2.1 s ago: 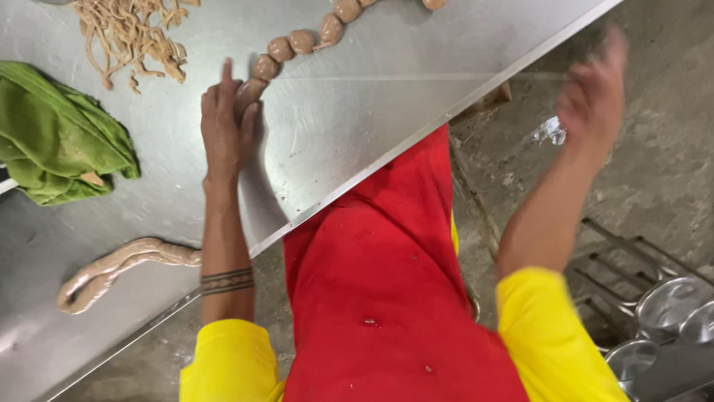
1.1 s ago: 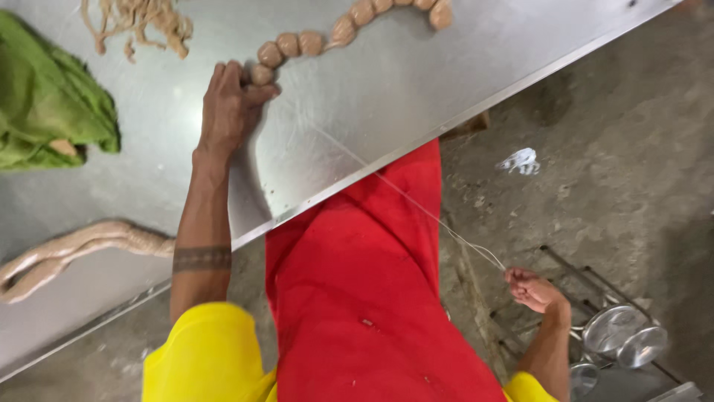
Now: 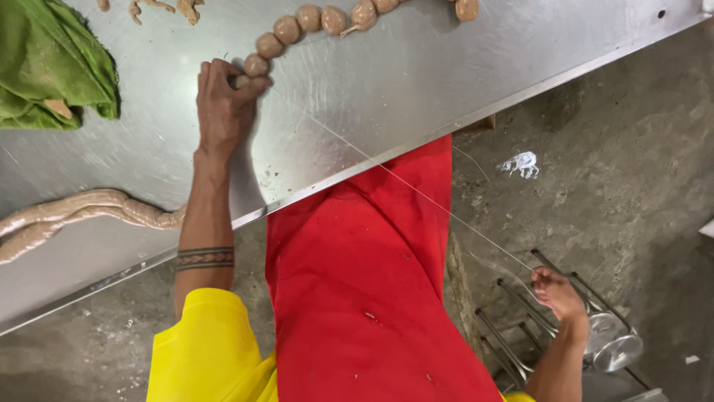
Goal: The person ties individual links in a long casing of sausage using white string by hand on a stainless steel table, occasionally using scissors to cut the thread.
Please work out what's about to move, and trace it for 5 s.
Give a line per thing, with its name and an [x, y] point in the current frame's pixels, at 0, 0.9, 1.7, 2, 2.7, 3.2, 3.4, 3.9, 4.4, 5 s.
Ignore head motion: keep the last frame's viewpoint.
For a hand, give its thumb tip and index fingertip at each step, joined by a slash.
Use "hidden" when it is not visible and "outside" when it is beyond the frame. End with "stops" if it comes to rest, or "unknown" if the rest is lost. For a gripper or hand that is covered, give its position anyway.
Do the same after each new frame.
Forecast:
chain of tied round sausage links: [348, 22] [344, 45] [364, 41] [354, 38] [346, 50] [314, 63] [336, 59] [399, 56] [351, 71] [351, 71]
long untied sausage casing: [95, 205] [92, 208] [106, 207] [109, 203] [75, 216] [61, 235] [61, 223] [137, 180] [74, 228] [71, 239]
white string: [418, 192] [398, 184] [412, 100] [449, 175] [370, 124] [367, 132] [382, 142] [406, 176] stops
blue-handled scissors: hidden hidden outside outside outside outside outside outside outside [297, 225]
left hand: [262, 88]/[275, 84] [239, 101]/[225, 90] [267, 121]/[265, 117] [268, 103]/[263, 110] [253, 119]/[245, 112] [214, 175]/[171, 154] [265, 92]/[224, 71] [279, 95]/[271, 64] [217, 197]/[189, 181] [233, 146]/[228, 145]
right hand: [527, 281]/[521, 277] [497, 256]/[488, 246] [307, 94]/[296, 72] [538, 244]/[531, 233] [272, 114]/[234, 99] [265, 118]/[243, 85] [475, 212]/[470, 177] [609, 158]/[611, 162] outside [335, 183]/[317, 207]

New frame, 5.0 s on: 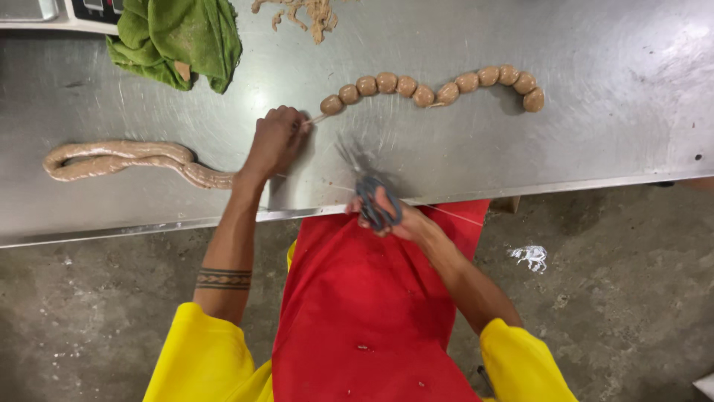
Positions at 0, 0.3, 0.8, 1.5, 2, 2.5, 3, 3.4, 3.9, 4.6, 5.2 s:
chain of tied round sausage links: [430, 97] [430, 97] [434, 83] hidden hidden hidden hidden hidden hidden hidden hidden
long untied sausage casing: [139, 154] [143, 150] [139, 143] [139, 143] [128, 173] [134, 163] [130, 165] [158, 166] [158, 166] [128, 163] [275, 100]
white string: [441, 211] [441, 211] [441, 211] [441, 211] [426, 219] [350, 195] [426, 221] [426, 221] [426, 221] [518, 161] [554, 140]
blue-handled scissors: [370, 192] [359, 140] [565, 150] [549, 204] [330, 214] [388, 127] [283, 192] [300, 173] [324, 201] [534, 79] [557, 86]
left hand: [309, 126]/[305, 124] [305, 130]/[300, 130] [456, 91]/[470, 55] [533, 211]/[550, 211] [271, 176]/[241, 147] [276, 160]/[265, 132] [256, 114]/[243, 81] [241, 108]/[240, 80] unknown
right hand: [390, 184]/[361, 203] [376, 142]/[358, 161] [552, 149]/[548, 160] [525, 193]/[543, 202] [349, 202]/[334, 194] [368, 137]/[378, 130] [296, 223]/[319, 177] [296, 198]/[327, 175] [329, 208]/[342, 186] [531, 87]/[561, 72] [462, 139]/[481, 122]

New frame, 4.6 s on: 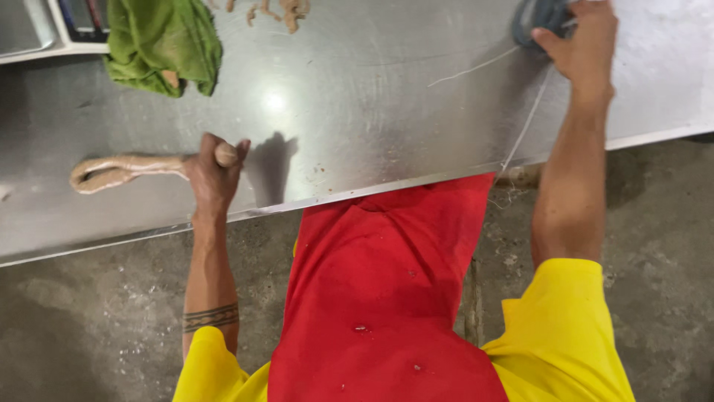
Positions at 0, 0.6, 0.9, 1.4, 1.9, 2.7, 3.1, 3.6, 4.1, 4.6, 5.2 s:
long untied sausage casing: [156, 165] [280, 88] [266, 115] [265, 53] [252, 50] [258, 50] [258, 50] [258, 50] [258, 50] [261, 47] [255, 52]
white string: [533, 109] [564, 73] [564, 73] [564, 73] [542, 91] [485, 126] [480, 152] [489, 187] [480, 144] [506, 147] [435, 152]
blue-handled scissors: [540, 17] [562, 20] stops
left hand: [249, 144]/[230, 147] [315, 100]/[299, 71] [270, 134]/[251, 124] [269, 62]/[255, 53] [410, 88]/[405, 55] [431, 144]/[427, 139] [451, 171]/[446, 194] [400, 130]/[406, 146] [450, 159]/[455, 166] [400, 95]/[398, 99] [403, 121]/[414, 133]
right hand: [541, 30]/[573, 7] [471, 98]/[489, 77] [418, 85]/[424, 76] [430, 112]/[427, 140] [505, 154]/[521, 152] [425, 234]/[421, 228] [480, 257]/[477, 253] [552, 293]/[544, 287] [442, 219]/[434, 211] [550, 199]/[548, 191] [437, 217]/[438, 207]

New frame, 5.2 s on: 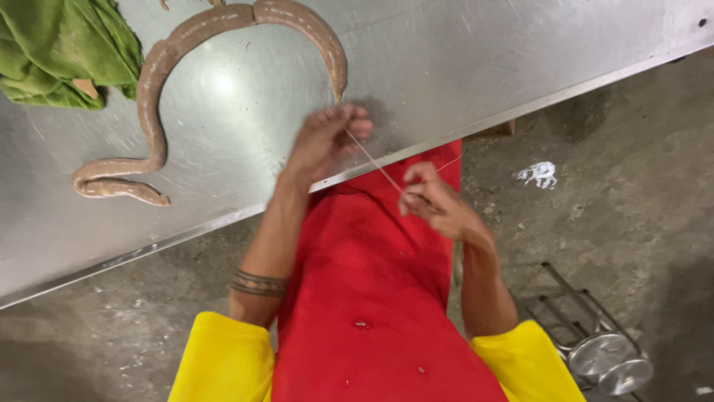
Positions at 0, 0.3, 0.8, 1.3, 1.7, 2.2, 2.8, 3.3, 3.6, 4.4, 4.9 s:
long untied sausage casing: [156, 65] [156, 65] [156, 65] [159, 53] [164, 55] [157, 52] [168, 75] [168, 75] [168, 75] [161, 69] [155, 71]
white string: [377, 165] [377, 148] [355, 137] [354, 114] [366, 110] [382, 106] [381, 133] [403, 185] [356, 137] [386, 137] [377, 151]
left hand: [349, 110]/[364, 120] [339, 46]/[334, 54] [336, 42]/[333, 28] [346, 96]/[336, 87] [338, 83]/[334, 92] [288, 127]/[291, 134] [205, 154]/[209, 146] unknown
right hand: [403, 205]/[402, 195] [406, 206]/[401, 203] [386, 177]/[384, 175] [372, 115]/[368, 103] [395, 142]/[383, 139] [452, 109]/[442, 114] [453, 139]/[441, 139] [451, 178]/[441, 169] [385, 150]/[374, 131] [471, 165]/[450, 149] [474, 165]/[458, 164]

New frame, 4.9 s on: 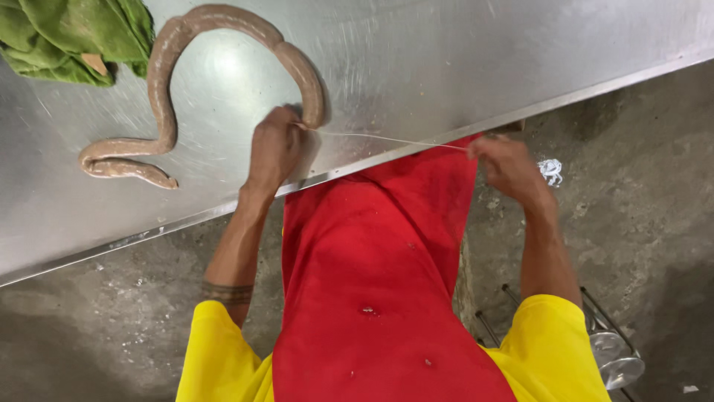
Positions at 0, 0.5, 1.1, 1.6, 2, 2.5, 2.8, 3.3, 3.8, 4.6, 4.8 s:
long untied sausage casing: [164, 50] [163, 71] [172, 45] [174, 32] [180, 40] [180, 54] [176, 60] [180, 65] [215, 35] [116, 94] [157, 66]
white string: [390, 140] [350, 170] [363, 148] [412, 110] [414, 176] stops
blue-handled scissors: outside outside outside outside outside outside [381, 184] [330, 174] [534, 50] hidden hidden
left hand: [300, 133]/[302, 133] [284, 155]/[278, 140] [299, 138]/[304, 145] [325, 127]/[320, 136] [310, 153]/[317, 143] [306, 153]/[305, 161] [295, 166]/[301, 174] [282, 166]/[288, 170] unknown
right hand: [487, 160]/[470, 158] [337, 165]/[322, 142] [426, 171]/[409, 151] [476, 131]/[469, 122] [608, 43]/[608, 45] [490, 7]/outside [398, 175]/[375, 186] [339, 170]/[343, 187] [519, 63]/[538, 56] [305, 91]/[304, 73] [371, 48]/[378, 42]

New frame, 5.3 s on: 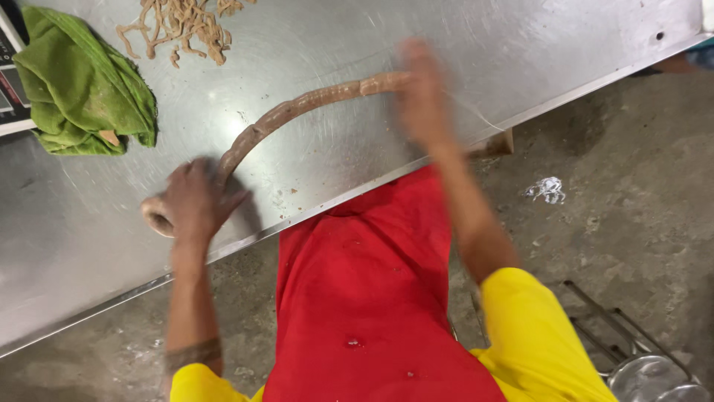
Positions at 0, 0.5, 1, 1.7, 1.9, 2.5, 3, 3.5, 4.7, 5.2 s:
long untied sausage casing: [245, 140] [266, 132] [284, 126] [279, 128] [288, 125] [272, 134] [269, 135] [266, 136] [273, 139] [272, 136]
white string: [480, 116] [480, 116] [479, 79] [478, 82] [483, 109] [443, 165] [474, 126] [442, 156] [401, 61] [405, 83]
left hand: [246, 190]/[212, 162] [319, 110]/[326, 89] [418, 70]/[424, 46] [406, 59]/[412, 4] [401, 39]/[409, 13] [412, 62]/[411, 58] [382, 71]/[381, 22] [381, 63]/[375, 40] [377, 68]/[373, 51] [380, 64]/[376, 38]
right hand: [397, 89]/[399, 61] [420, 85]/[425, 51] [514, 110]/[559, 80] [511, 65]/[550, 24] [399, 83]/[404, 42] [503, 281]/[494, 275] [414, 82]/[414, 72] [506, 251]/[495, 239] [408, 63]/[423, 62] [390, 115]/[398, 97]

